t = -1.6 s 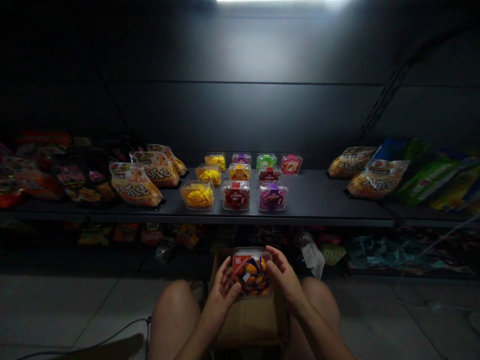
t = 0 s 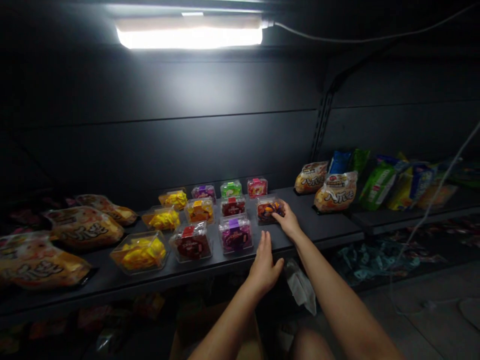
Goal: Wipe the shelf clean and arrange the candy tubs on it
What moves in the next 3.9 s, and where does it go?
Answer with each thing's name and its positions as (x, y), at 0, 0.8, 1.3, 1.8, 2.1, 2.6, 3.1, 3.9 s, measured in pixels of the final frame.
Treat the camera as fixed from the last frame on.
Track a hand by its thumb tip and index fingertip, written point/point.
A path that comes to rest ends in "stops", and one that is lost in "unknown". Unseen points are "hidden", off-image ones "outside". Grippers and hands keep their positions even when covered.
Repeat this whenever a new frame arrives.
clear tub of yellow, orange and purple candy: (199, 358) (199, 358) (199, 358) outside outside outside (261, 302) (288, 234)
left hand: (282, 261)/(268, 233) (258, 355)/(265, 312) outside outside outside outside (243, 340)/(236, 305) (287, 277)/(271, 243)
right hand: (273, 212)/(277, 200) (276, 210)/(280, 197) (255, 282)/(249, 270) outside/(199, 342) (206, 359)/(209, 344) (224, 351)/(226, 330) (268, 318)/(273, 287) (296, 237)/(300, 224)

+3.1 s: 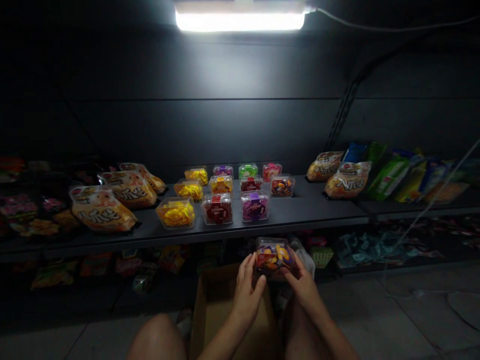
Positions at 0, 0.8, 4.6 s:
clear tub of yellow, orange and purple candy: (275, 258) (301, 209) (291, 198)
left hand: (262, 277)/(256, 256) (299, 238)/(288, 213) (147, 303)/outside
right hand: (282, 266)/(285, 248) (309, 211)/(313, 202) (220, 257)/(274, 213)

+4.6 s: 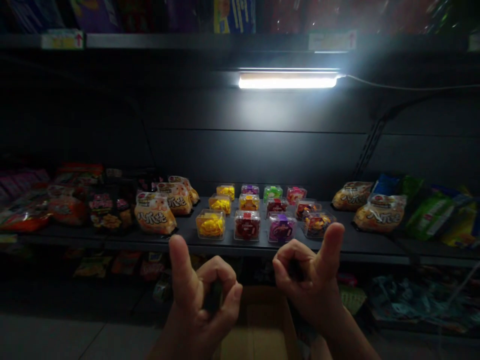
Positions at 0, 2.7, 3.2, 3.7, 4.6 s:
clear tub of yellow candy: (211, 225) (211, 254) (238, 349) hidden hidden
clear tub of yellow candy: (220, 205) (213, 234) (238, 324) hidden hidden
clear tub of yellow candy: (226, 191) (214, 215) (236, 293) (252, 307) hidden
clear tub of dark red candy: (247, 226) (248, 247) (281, 353) hidden hidden
clear tub of orange candy: (249, 203) (244, 227) (273, 323) hidden hidden
clear tub of purple candy: (250, 190) (239, 211) (266, 292) (271, 310) hidden
clear tub of magenta candy with purple label: (282, 229) (282, 229) (282, 229) (282, 229) (278, 211)
clear tub of dark red candy: (277, 207) (277, 207) (277, 207) (277, 207) (272, 197)
clear tub of orange and purple candy: (307, 209) (307, 209) (307, 209) (307, 209) (299, 197)
clear tub of yellow, orange and purple candy: (319, 224) (319, 224) (319, 224) (319, 224) (301, 207)
right hand: (279, 262)/(337, 230) (251, 216)/(251, 211) (284, 306)/(279, 286) (305, 271)/(309, 255) (310, 187)/(301, 189)

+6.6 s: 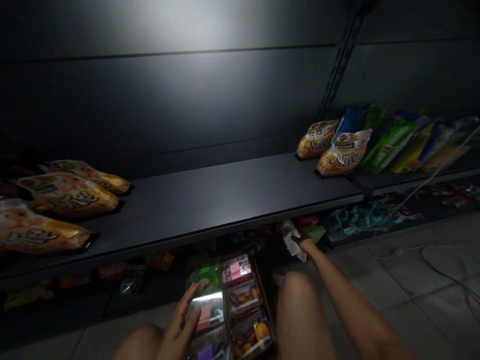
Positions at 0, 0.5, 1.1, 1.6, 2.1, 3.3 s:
white cloth: (293, 241) (295, 236) (287, 259) (287, 259) (287, 259) hidden
right hand: (291, 235)/(290, 226) (292, 237)/(293, 227) (288, 269)/(277, 257) unknown

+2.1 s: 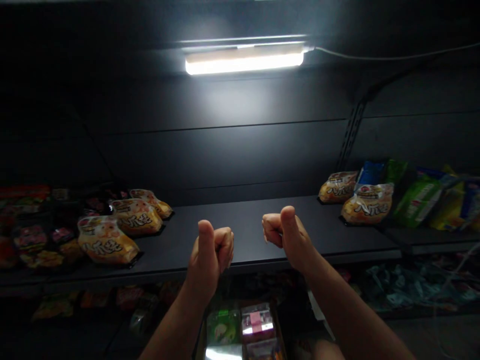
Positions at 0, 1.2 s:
left hand: (202, 222)/(220, 262) (241, 249)/(244, 246)

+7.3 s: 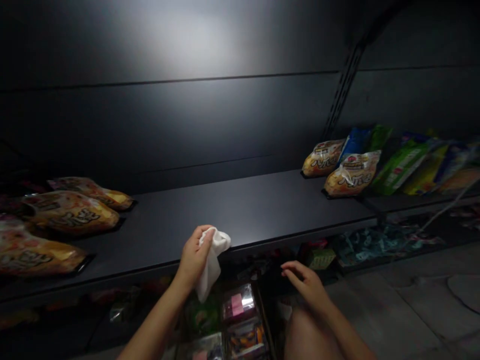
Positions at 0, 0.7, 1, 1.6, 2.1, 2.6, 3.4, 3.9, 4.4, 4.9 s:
white cloth: (211, 259) (284, 283) (301, 224) (293, 179) (292, 179) (301, 225) (281, 176) (283, 206) (276, 204) (265, 178)
left hand: (216, 233)/(218, 232) (242, 305)/(249, 287) (180, 243)/(185, 231) (173, 240)/(174, 231) (173, 238)/(175, 233) (169, 241)/(175, 234) (173, 238)/(176, 233) (168, 239)/(174, 234) stops
right hand: (285, 271)/(281, 266) (288, 255)/(288, 243) (305, 222)/(304, 212) (291, 177)/(290, 178) (286, 178)/(281, 176) (295, 231)/(285, 220) (272, 175)/(270, 172) (276, 210)/(268, 207) (271, 207)/(265, 203) (258, 178)/(255, 177)

